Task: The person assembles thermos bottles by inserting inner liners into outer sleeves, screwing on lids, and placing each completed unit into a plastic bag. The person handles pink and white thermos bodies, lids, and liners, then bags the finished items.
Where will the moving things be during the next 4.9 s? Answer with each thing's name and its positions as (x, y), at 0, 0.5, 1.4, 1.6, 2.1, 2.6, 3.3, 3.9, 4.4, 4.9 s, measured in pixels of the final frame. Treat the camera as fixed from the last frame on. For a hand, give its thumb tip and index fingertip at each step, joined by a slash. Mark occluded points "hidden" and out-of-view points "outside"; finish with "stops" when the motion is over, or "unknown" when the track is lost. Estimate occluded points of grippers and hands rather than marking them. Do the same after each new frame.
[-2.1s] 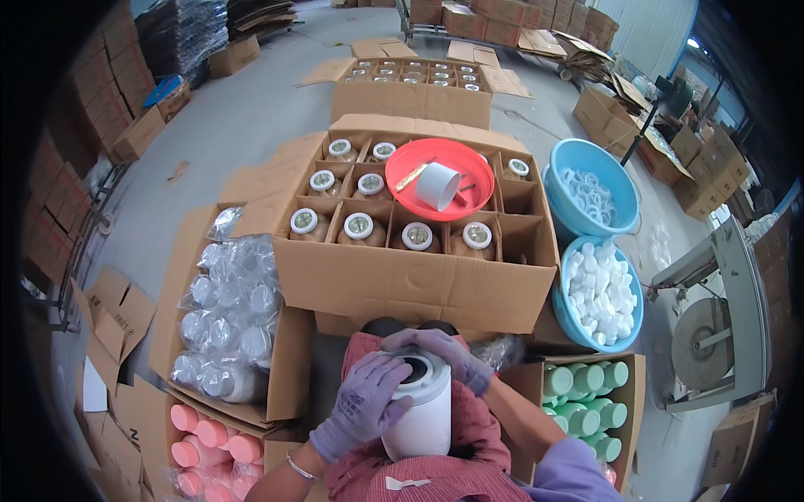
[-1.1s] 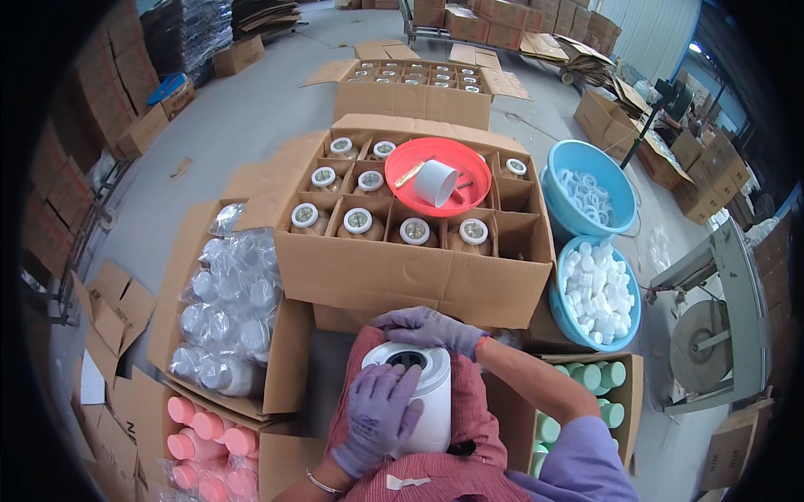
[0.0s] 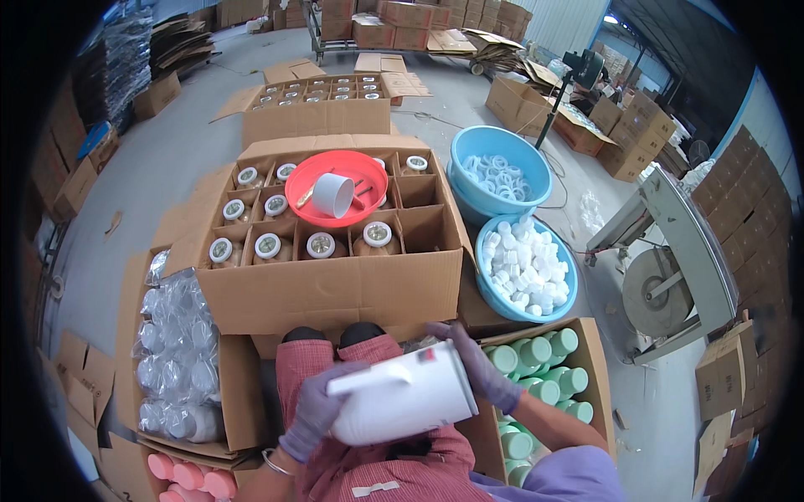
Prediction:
white thermos body: (402, 397) (400, 405) (382, 422) (381, 414) (367, 449) (304, 389) (291, 375) (262, 356) (256, 337) (310, 368)
white thermos base cap: (462, 378) (455, 371) (381, 389) (378, 376) (374, 416) (255, 336) (235, 376) (203, 377) (212, 371) (309, 433)
white cup lid: (333, 195) (333, 195) (333, 195) (333, 195) (333, 195) (333, 195) (333, 195) (333, 195) (311, 237) (329, 296)
white stopper: hidden hidden hidden hidden hidden hidden (423, 340) (328, 317) (310, 291) hidden
left hand: (364, 387)/(369, 373) (359, 391)/(367, 376) (381, 447)/(347, 397) (376, 439)/(348, 394) (363, 473)/(343, 427) (263, 394)/(273, 395) (265, 405)/(281, 399) (245, 398)/(265, 381) (248, 384)/(258, 368) (291, 390)/(293, 361)
right hand: (447, 331)/(427, 331) (442, 349)/(422, 330) (378, 420)/(350, 381) (372, 390)/(349, 360) (375, 469)/(338, 433) (486, 293)/(482, 282) (430, 344)/(436, 319) (329, 307)/(331, 293) (312, 262)/(332, 212) (344, 262)/(325, 275)

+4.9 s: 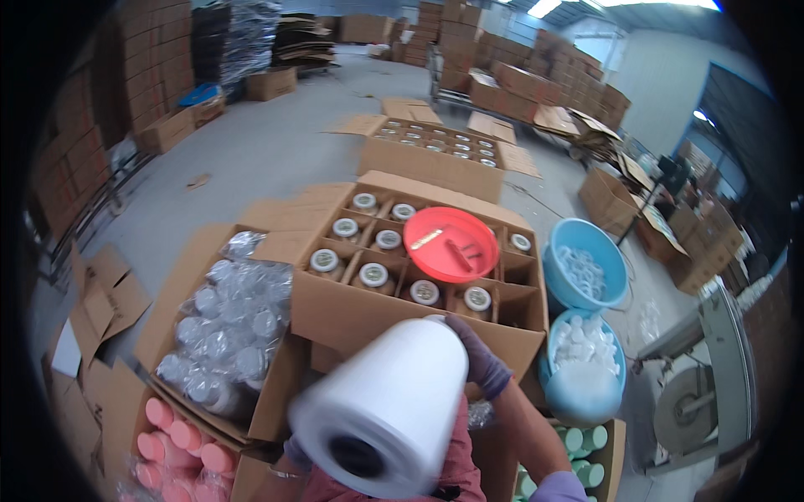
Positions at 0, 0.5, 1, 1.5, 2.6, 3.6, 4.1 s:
white thermos body: (389, 399) (407, 446) (392, 447) (392, 447) (291, 474) (182, 478) (181, 474)
white cup lid: (430, 343) (426, 395) (399, 391) (399, 391) (224, 452) (172, 473) (176, 469)
clear plastic bag: hidden (248, 360) (244, 297) (371, 296) (280, 468) (178, 475) (180, 473)
left hand: (357, 411)/(368, 387) (289, 388)/(278, 372) (221, 262)/(242, 250) (359, 331)/(355, 316) (287, 486)/(292, 469) (216, 498)/(217, 499) (168, 445)/(145, 443)
right hand: (445, 317)/(421, 322) (424, 389)/(430, 372) (339, 336)/(341, 306) (440, 298)/(412, 282) (402, 499)/(387, 487) (337, 481)/(324, 472) (333, 482)/(325, 472)

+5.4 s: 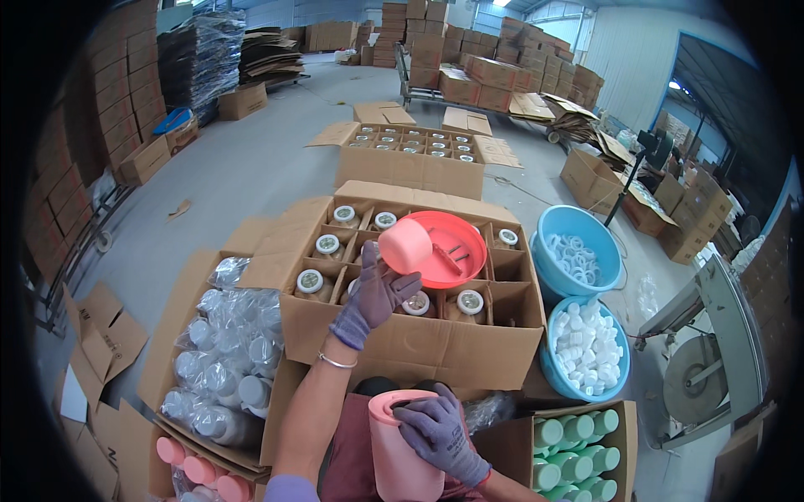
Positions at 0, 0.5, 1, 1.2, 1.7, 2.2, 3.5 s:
pink thermos body: (407, 452) (432, 438) (432, 438) (432, 438) (432, 438) (432, 438) (430, 449)
pink cup lid: (404, 245) (453, 226) stops
pink base cap with black plug: (402, 405) (416, 408) (425, 372) (406, 343) (422, 339) (400, 302) (422, 411)
left hand: (369, 250)/(404, 257) (360, 400)/(375, 386) (415, 371)/(416, 357) (390, 335)/(393, 334) (410, 343)/(403, 323) (431, 334)/(441, 310) (416, 431)/(420, 411)
right hand: (408, 424)/(405, 413) (455, 409)/(446, 394) (456, 349)/(441, 347) (426, 368)/(438, 339) (467, 313)/(473, 283) (444, 391)/(438, 351) (448, 398)/(429, 389)

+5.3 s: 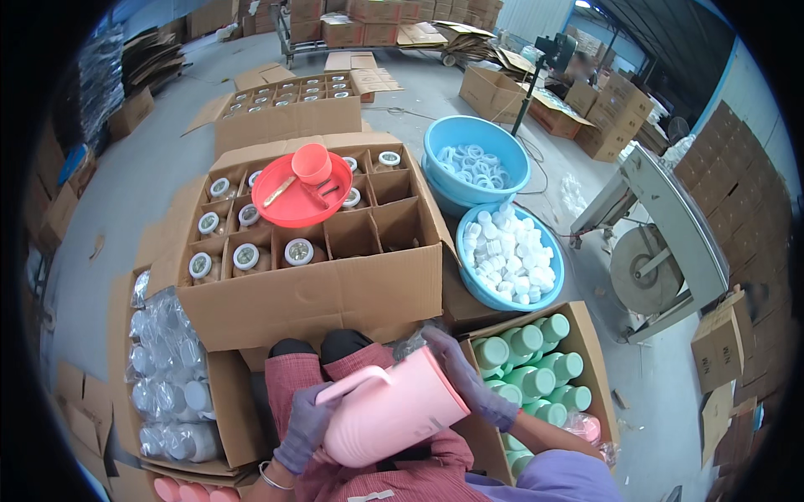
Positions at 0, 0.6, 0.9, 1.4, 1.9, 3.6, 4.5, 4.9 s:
pink thermos body: (393, 412) (376, 420) (357, 447) (302, 408) (287, 387) (258, 352) (332, 424) (330, 424)
pink cup lid: (312, 164) (312, 164) (312, 164) (312, 164) (312, 164) (301, 297) (307, 368) (285, 362)
pink base cap with black plug: (447, 380) (388, 364) (362, 391) (255, 359) (222, 386) (212, 393) hidden hidden
left hand: (347, 399)/(357, 391) (348, 418)/(318, 376) (339, 461)/(331, 427) (250, 410)/(266, 414) (252, 419)/(269, 414) (247, 384)/(254, 374) (214, 409)/(197, 404) (145, 424)/(148, 429)
right hand: (434, 371)/(424, 346) (407, 417)/(359, 362) (372, 461)/(324, 437) (442, 287)/(440, 265) (435, 325)/(432, 291) (308, 264)/(287, 280) (331, 335)/(318, 337) (301, 324)/(292, 321)

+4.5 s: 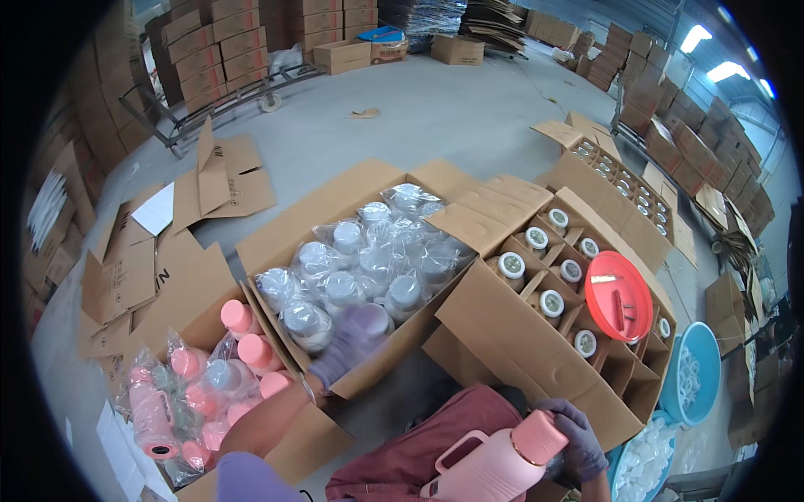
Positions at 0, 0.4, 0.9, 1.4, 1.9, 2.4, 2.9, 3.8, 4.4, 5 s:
clear plastic bag: (276, 289) (295, 284) (324, 286) (312, 288) (290, 213) (516, 264) (518, 325) (534, 303) (593, 332) (556, 339)
clear plastic bag: (344, 292) (344, 292) (354, 298) (364, 304) (363, 268) (575, 381) (583, 444) (587, 403) (564, 481) (564, 481)
left hand: (379, 348)/(370, 330) (290, 275)/(287, 279) (311, 251)/(318, 246) (289, 286)/(286, 269) (265, 191)/(280, 191) (406, 263)/(415, 223) (468, 362)/(455, 312) (532, 369)/(566, 333) (602, 285)/(596, 250) (491, 368)/(492, 373)
right hand: (554, 421)/(538, 408) (553, 398)/(541, 384) (381, 320)/(390, 285) (364, 305)/(364, 298) (416, 257)/(404, 256) (662, 387)/(656, 377) (652, 458)/(671, 447) (593, 419)/(598, 401) (570, 402)/(616, 372) (568, 393)/(580, 385)

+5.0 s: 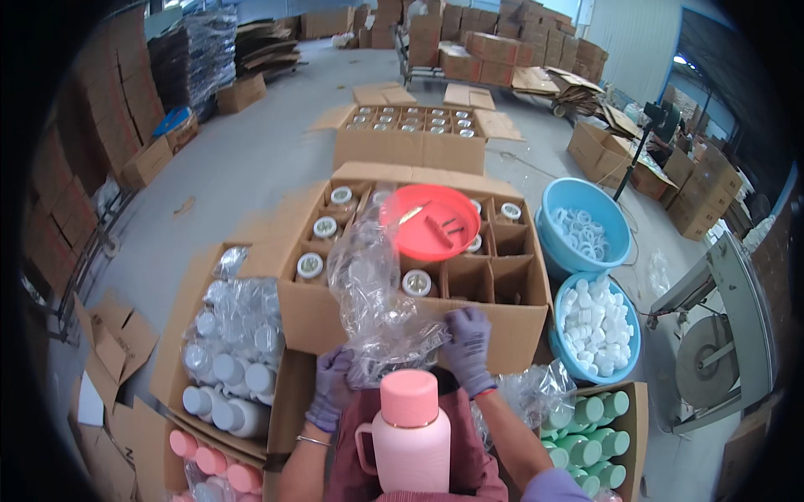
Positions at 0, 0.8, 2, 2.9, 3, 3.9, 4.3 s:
pink thermos body: (412, 454) (363, 459) (233, 409) (255, 434) stops
pink cup lid: (410, 397) (295, 426) (198, 383) (253, 427) stops
clear plastic bag: (379, 301) (345, 449) (217, 401) (253, 430) stops
white thermos body: (245, 420) (245, 420) hidden (236, 416) (236, 412) (210, 400) (378, 361)
white cup lid: (227, 414) (227, 414) hidden hidden (224, 408) (430, 237) (401, 221)
left hand: (350, 358)/(357, 362) (332, 475)/(337, 461) (223, 422)/(222, 420) (240, 425)/(222, 395) (234, 421)/(216, 391) (195, 394)/(188, 385) (292, 435)/(301, 424)
right hand: (448, 332)/(453, 319) (452, 489)/(444, 485) (342, 456)/(323, 442) (332, 481)/(319, 466) (332, 474)/(318, 457) (436, 254)/(441, 227) (424, 294)/(401, 295)

